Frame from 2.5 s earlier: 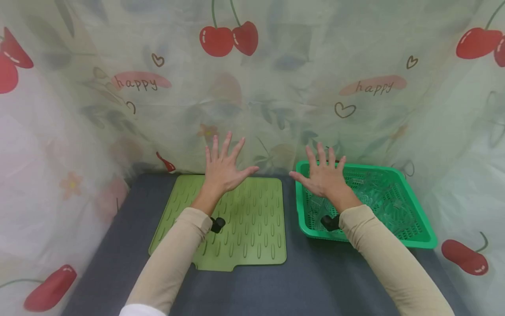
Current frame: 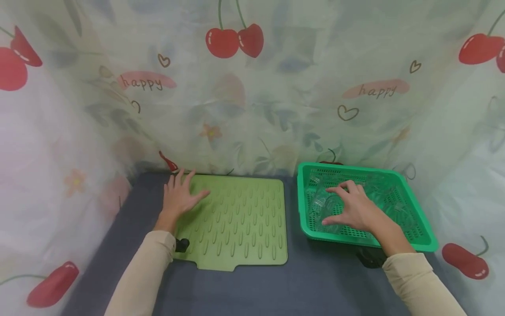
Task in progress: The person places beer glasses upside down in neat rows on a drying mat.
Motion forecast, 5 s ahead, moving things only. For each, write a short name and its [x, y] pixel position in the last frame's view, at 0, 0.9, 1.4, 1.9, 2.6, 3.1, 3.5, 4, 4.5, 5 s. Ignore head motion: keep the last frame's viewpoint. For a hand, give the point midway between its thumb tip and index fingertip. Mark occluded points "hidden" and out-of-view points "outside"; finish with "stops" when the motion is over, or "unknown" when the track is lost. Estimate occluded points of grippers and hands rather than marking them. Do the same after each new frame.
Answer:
clear glass beer mug: [333, 214] [333, 214] [333, 214] [332, 212] [330, 191] [314, 174] [295, 174] [273, 177] [251, 178] [232, 183]
left hand: [204, 178] [198, 197] [198, 197] unknown
right hand: [321, 204] [322, 207] [324, 206] [326, 201] [330, 177] [326, 164] [311, 166] [288, 170] [265, 171] [245, 178]

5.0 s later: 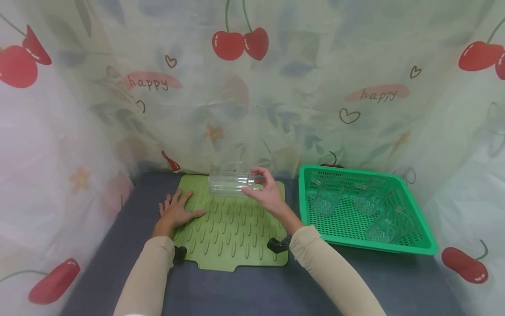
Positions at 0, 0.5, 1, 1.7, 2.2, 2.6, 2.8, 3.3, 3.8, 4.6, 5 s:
clear glass beer mug: [234, 183] [225, 185] [218, 185] [211, 187] [210, 186] [209, 185] [209, 186] [210, 186] [215, 184] [209, 181] [205, 182]
left hand: [200, 198] [199, 197] [187, 178] [195, 172] [196, 174] [201, 174] [205, 175] [206, 178] [195, 191] [194, 204] [194, 205]
right hand: [247, 179] [237, 179] [230, 180] [224, 180] [225, 179] [215, 185] [213, 187] [216, 188] [219, 186] [212, 182] [210, 183]

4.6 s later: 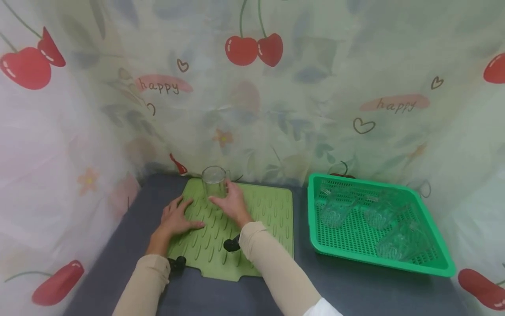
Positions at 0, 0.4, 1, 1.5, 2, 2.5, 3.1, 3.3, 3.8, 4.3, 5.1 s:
right hand: [219, 187] [216, 187] [217, 187] [219, 190] [226, 189] [236, 184] [255, 178] [261, 178] unknown

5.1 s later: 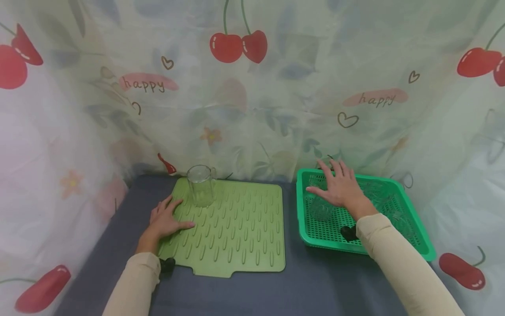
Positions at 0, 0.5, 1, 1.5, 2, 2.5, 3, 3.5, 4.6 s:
clear glass beer mug: [323, 205] [323, 205] [323, 205] [323, 205] [324, 200] [328, 185] [327, 170] [318, 162] [285, 171]
right hand: [312, 174] [314, 181] [314, 185] [314, 186] [314, 186] [322, 171] [326, 160] [319, 154] [296, 164]

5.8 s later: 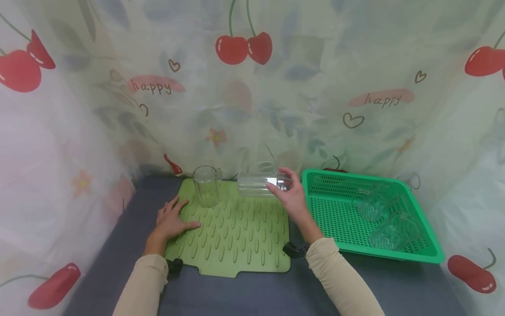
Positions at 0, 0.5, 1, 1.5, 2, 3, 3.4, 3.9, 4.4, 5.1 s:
clear glass beer mug: [263, 183] [257, 183] [255, 183] [252, 185] [250, 185] [248, 186] [247, 187] [247, 187] [245, 187] [244, 190]
right hand: [273, 176] [267, 175] [265, 175] [262, 178] [260, 178] [262, 178] [262, 178] [261, 180] [248, 190] [247, 192]

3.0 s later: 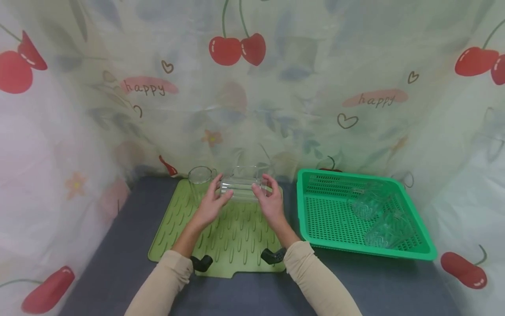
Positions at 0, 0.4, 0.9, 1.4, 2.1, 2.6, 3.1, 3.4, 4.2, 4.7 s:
left hand: [229, 179] [230, 180] [233, 181] [234, 181] [240, 184] [231, 181] [211, 177] [199, 181] [192, 200] [193, 204]
right hand: [258, 179] [258, 178] [257, 181] [244, 191] [242, 192] [242, 188] [246, 186] stops

